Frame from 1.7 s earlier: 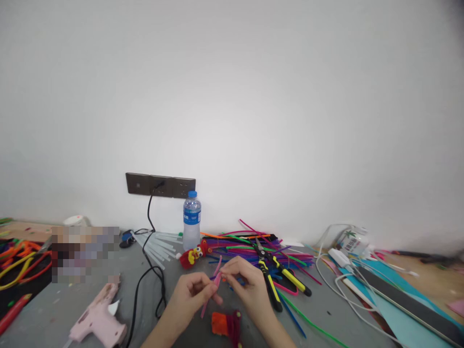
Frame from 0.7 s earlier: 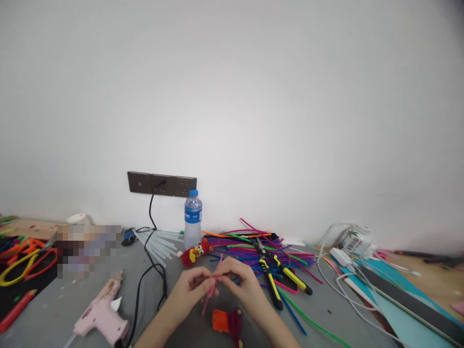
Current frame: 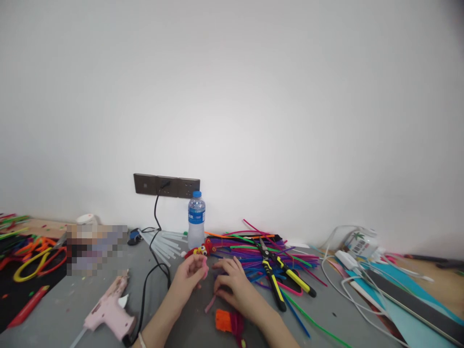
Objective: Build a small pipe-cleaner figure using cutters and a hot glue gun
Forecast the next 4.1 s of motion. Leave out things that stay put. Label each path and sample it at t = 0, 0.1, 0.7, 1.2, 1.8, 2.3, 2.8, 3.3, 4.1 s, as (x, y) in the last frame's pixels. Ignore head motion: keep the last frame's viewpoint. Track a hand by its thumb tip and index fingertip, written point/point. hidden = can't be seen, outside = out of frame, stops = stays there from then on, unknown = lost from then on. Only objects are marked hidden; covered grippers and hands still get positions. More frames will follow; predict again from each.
bent pink pipe cleaner: (204, 265) (201, 262) (200, 258) (215, 268) (215, 271) (217, 274) (218, 276) (219, 277) (220, 280)
straight pink pipe cleaner: (217, 293) (218, 290) (268, 255) hidden hidden hidden hidden hidden hidden
left hand: (210, 265)/(207, 261) (207, 260)/(205, 258) (205, 259)/(202, 253) (215, 268)/(212, 271) (219, 271)/(215, 276) (219, 273)/(215, 277) (219, 273)/(215, 279) stops
right hand: (217, 290)/(214, 296) (216, 287)/(213, 293) (269, 241)/(265, 241) (221, 268)/(227, 276) (219, 272)/(224, 277) (219, 275)/(224, 281) (221, 278)/(224, 281) (227, 282)/(226, 283) (227, 284)/(226, 285)

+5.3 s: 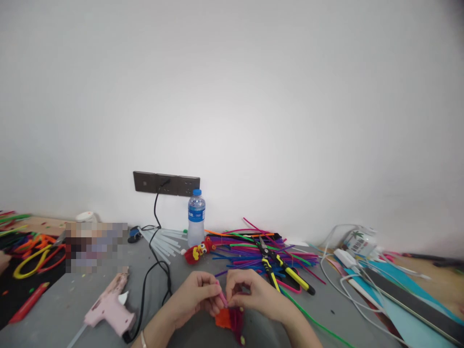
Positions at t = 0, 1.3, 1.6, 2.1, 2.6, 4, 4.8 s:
bent pink pipe cleaner: (223, 298) (216, 269) (217, 268) (217, 265) (225, 271) (228, 268) (215, 270)
left hand: (225, 287)/(219, 297) (218, 275)/(212, 281) (213, 265)/(206, 273) (212, 262)/(208, 274) (226, 285)/(218, 295) (218, 277)/(217, 284) (216, 270)/(216, 274)
right hand: (226, 304)/(228, 306) (223, 283)/(220, 284) (231, 268)/(235, 259) (218, 274)/(217, 272) (223, 273)/(224, 273) (223, 267)/(227, 268) (219, 273)/(216, 281)

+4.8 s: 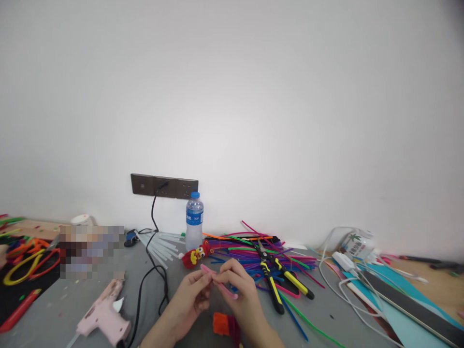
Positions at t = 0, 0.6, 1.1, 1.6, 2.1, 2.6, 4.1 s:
bent pink pipe cleaner: (212, 275) (218, 277) (220, 293) (222, 293) (224, 289) (221, 280) (220, 275)
left hand: (214, 274)/(214, 279) (217, 279)/(216, 289) (229, 313)/(224, 322) (230, 313)/(217, 320) (228, 301)/(212, 314) (222, 284)/(220, 290) (215, 279)/(216, 279)
right hand: (217, 277)/(214, 286) (220, 276)/(222, 281) (221, 302)/(221, 298) (221, 302)/(224, 290) (220, 290)/(231, 283) (223, 276)/(234, 277) (223, 270)/(231, 275)

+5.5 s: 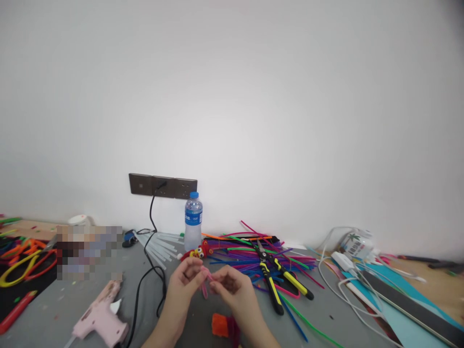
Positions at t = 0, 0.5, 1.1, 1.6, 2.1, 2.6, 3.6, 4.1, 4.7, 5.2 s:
bent pink pipe cleaner: (207, 276) (205, 277) (206, 277) (206, 277) (207, 281) (216, 304) (220, 300) (214, 277) (212, 277) (211, 279)
left hand: (207, 271)/(201, 265) (211, 274)/(205, 274) (205, 268)/(198, 274) (209, 273)/(201, 275) (213, 281)/(207, 252) (226, 326)/(215, 304) (224, 312)/(216, 301) (216, 283)/(215, 276) (212, 276)/(210, 275) (216, 281)/(206, 278)
right hand: (209, 281)/(214, 284) (205, 281)/(214, 289) (211, 275)/(216, 283) (212, 277)/(217, 284) (215, 285)/(219, 286) (219, 320)/(224, 314) (219, 304)/(223, 297) (218, 276)/(224, 278) (216, 275)/(219, 277) (212, 277)/(218, 287)

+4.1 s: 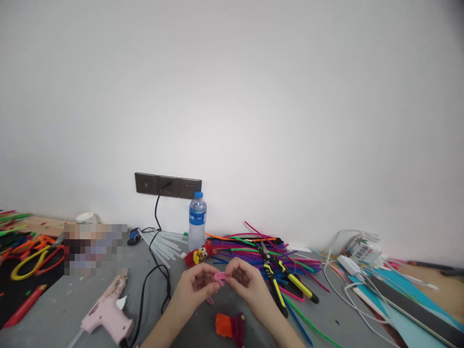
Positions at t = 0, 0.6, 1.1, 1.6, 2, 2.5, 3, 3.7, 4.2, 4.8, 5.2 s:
left hand: (221, 284)/(219, 276) (217, 277)/(214, 276) (221, 281)/(210, 278) (219, 282)/(214, 274) (221, 286)/(219, 278) (220, 286)/(220, 277) (220, 287)/(219, 288) stops
right hand: (223, 276)/(228, 279) (221, 275)/(224, 277) (217, 278)/(222, 288) (222, 275)/(227, 285) (222, 272)/(227, 284) (222, 273)/(228, 283) (221, 278)/(227, 285) stops

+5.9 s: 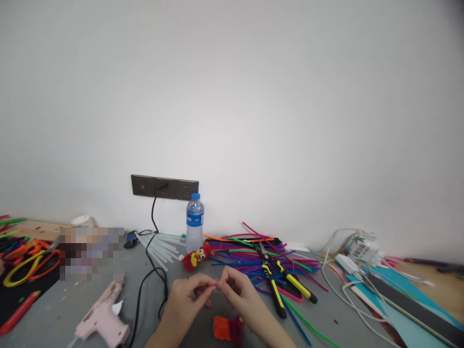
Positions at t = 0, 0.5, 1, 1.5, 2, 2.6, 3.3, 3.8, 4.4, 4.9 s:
left hand: (213, 286)/(217, 289) (211, 283)/(214, 284) (210, 279)/(213, 281) (210, 278)/(214, 280) (207, 278)/(209, 281) (207, 276)/(208, 280) (212, 276)/(212, 279) (205, 280)/(204, 295) (220, 282)/(217, 296) (217, 281)/(213, 294)
right hand: (216, 280)/(224, 291) (226, 270)/(223, 284) (218, 279)/(217, 281) (217, 278)/(216, 280) (216, 278)/(223, 295) (215, 281)/(221, 299) (218, 281)/(221, 292) (218, 274)/(219, 280) (219, 272)/(224, 286) (216, 285)/(221, 286)

